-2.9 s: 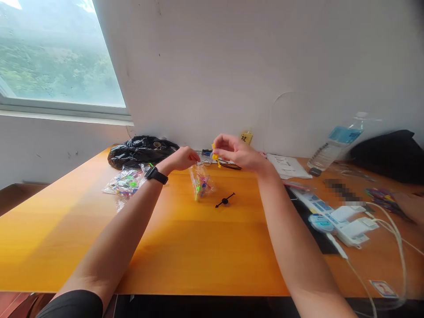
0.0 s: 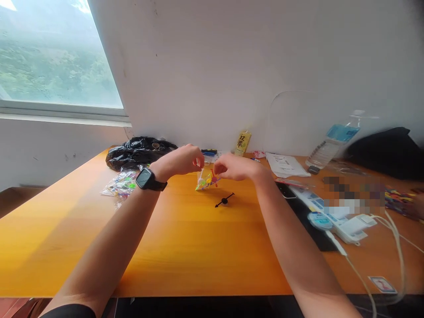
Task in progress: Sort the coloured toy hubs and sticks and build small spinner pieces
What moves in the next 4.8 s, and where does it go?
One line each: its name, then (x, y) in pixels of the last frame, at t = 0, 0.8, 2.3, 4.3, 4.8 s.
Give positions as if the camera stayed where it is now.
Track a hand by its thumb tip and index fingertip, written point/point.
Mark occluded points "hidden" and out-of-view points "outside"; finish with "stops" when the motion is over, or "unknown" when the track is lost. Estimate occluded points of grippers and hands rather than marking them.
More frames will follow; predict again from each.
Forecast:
black hub on black stick: (224, 201) (225, 201) (205, 178) hidden hidden
right hand: (220, 175)/(218, 176) (232, 196)/(231, 190) (213, 174)/(212, 179) (222, 175)/(215, 178) (225, 175)/(215, 177)

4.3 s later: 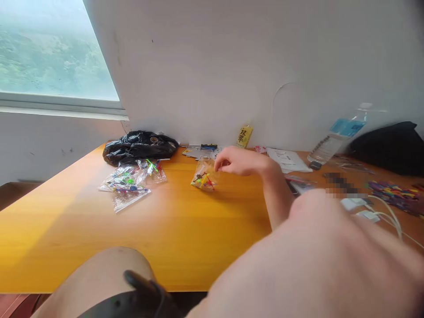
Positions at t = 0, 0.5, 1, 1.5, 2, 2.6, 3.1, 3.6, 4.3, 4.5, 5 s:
clear zip bag: (205, 176) (212, 174) (221, 175) (230, 194) (223, 233) (220, 224) (220, 224) (224, 225) (221, 223) (222, 222) (228, 230)
yellow stick: hidden hidden hidden hidden (206, 225) (211, 223) (211, 224) (214, 221) (211, 220) (212, 218) (214, 222)
right hand: (226, 170)/(218, 173) (228, 170)/(218, 173) (227, 170)/(225, 172) (228, 168)/(227, 163) (219, 193)/(216, 192) (224, 187)/(220, 183) (228, 187)/(220, 184) (222, 188)/(221, 185) (220, 190)/(219, 186) (223, 189)/(220, 187) (223, 189)/(223, 192)

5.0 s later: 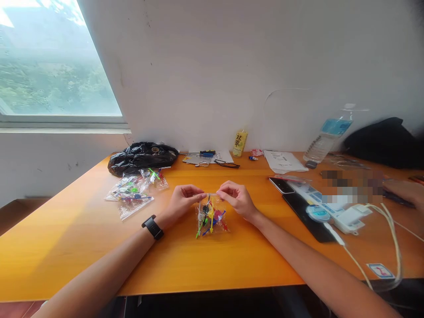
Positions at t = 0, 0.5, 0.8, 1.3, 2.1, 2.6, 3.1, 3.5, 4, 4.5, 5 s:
clear zip bag: (211, 217) (215, 223) (212, 224) (207, 210) (176, 185) (170, 178) stops
yellow hub: (211, 214) (213, 219) (209, 220) (207, 206) hidden hidden hidden hidden hidden hidden hidden
red hub on red stick: (221, 218) (218, 215) (217, 213) (214, 210) hidden hidden hidden hidden hidden hidden hidden
left hand: (209, 195)/(205, 197) (212, 199)/(211, 201) (213, 201)/(208, 209) (205, 189)/(201, 194) (191, 201)/(210, 197) (201, 202)/(209, 196) (194, 194)/(193, 183) (210, 214)/(211, 192) stops
right hand: (218, 191)/(219, 195) (213, 199)/(211, 198) (210, 203)/(210, 203) (219, 188)/(218, 189) (214, 201)/(214, 206) (214, 205)/(212, 206) (216, 201)/(216, 188) (212, 208)/(212, 189) (211, 209)/(212, 190) (211, 209)/(211, 190) (212, 216)/(209, 192)

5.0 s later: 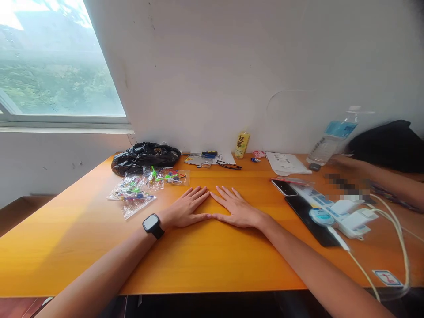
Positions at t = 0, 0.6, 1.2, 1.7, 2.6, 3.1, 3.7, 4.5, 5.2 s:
clear zip bag: (174, 178) (174, 178) (180, 179) (204, 206) (192, 148) (194, 158) stops
white hub: hidden hidden hidden hidden (205, 218) (205, 218) (202, 200) (198, 178) (191, 182)
white stick: hidden hidden hidden hidden (211, 222) (211, 222) (205, 204) (199, 184) (189, 175)
left hand: (211, 217)/(212, 192) (211, 217)/(213, 193) (203, 195)/(203, 192) (201, 189)/(200, 186) (194, 134)/(192, 131) (191, 154)/(184, 148) (196, 180)/(197, 169) (197, 180)/(196, 172) (193, 183)/(192, 182)
right hand: (214, 217)/(211, 193) (213, 217)/(211, 193) (216, 205)/(211, 194) (214, 206)/(210, 189) (217, 198)/(215, 190) (214, 204)/(212, 193) (216, 220)/(209, 210) (198, 176)/(191, 173) (191, 183)/(190, 180)

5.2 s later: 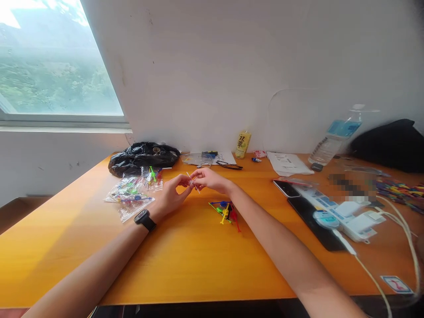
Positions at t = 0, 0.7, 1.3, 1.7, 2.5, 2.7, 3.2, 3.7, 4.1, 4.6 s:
white stick: (189, 177) (192, 180) (204, 184) stops
blue hub: (223, 204) (223, 204) (223, 204) (218, 199) (194, 190) (191, 193) (190, 190) (186, 186) stops
blue stick: (216, 203) (216, 203) (216, 203) (213, 196) (192, 184) (194, 183) (200, 182) (200, 186) stops
green hub: (219, 209) (219, 209) (219, 209) (219, 209) (219, 209) (219, 209) (219, 209) (218, 212) (208, 203) (195, 180)
green stick: (214, 207) (214, 207) (214, 207) (214, 207) (214, 207) (214, 207) (214, 207) (210, 208) (204, 199) (199, 175)
left hand: (193, 185)/(192, 183) (196, 187)/(195, 188) (189, 187)/(189, 186) (190, 190)/(192, 182) (194, 193)/(192, 193) (191, 196)/(191, 196) (191, 192)/(196, 189) (187, 188)/(192, 183) (187, 187)/(190, 181) (194, 186)/(194, 177)
right hand: (191, 185)/(190, 181) (193, 185)/(194, 183) (214, 195)/(217, 190) (221, 203)/(220, 198) (194, 190)/(194, 190) (197, 188)/(198, 190) (201, 188)/(203, 184) (213, 212)/(218, 203) (206, 210)/(211, 203) (189, 180)/(193, 179)

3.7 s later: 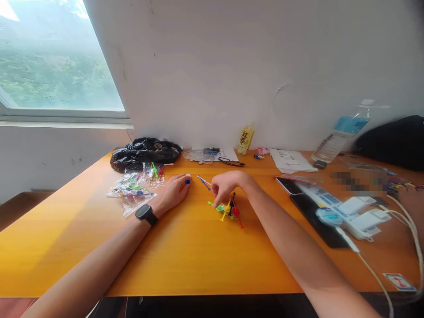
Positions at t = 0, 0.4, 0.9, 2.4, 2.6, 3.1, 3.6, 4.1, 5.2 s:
yellow hub: (227, 208) (227, 208) (227, 208) (227, 208) (227, 208) (227, 208) (214, 195) (202, 179) (191, 172)
yellow stick: (225, 214) (225, 214) (225, 214) (225, 214) (225, 214) (225, 214) (219, 197) (200, 173) (206, 180)
green hub: (220, 208) (210, 199) (197, 176) (191, 185) (189, 186) (185, 188) stops
green stick: (213, 204) (206, 196) (202, 171) (196, 173) (204, 174) (205, 184) stops
left hand: (188, 184)/(194, 179) (189, 184)/(192, 177) (196, 182)/(196, 173) (192, 187)/(190, 187) (189, 189)/(190, 187) (189, 190)/(191, 181) (190, 188)/(193, 176) (198, 185)/(200, 178) (198, 177)/(197, 177)
right hand: (215, 208)/(220, 199) (208, 206)/(213, 199) (191, 176)/(195, 175) (195, 178)/(197, 180) (201, 179)/(202, 178) (220, 202)/(214, 196) (212, 201)/(212, 194) (199, 180)/(199, 177) (210, 186)/(209, 181)

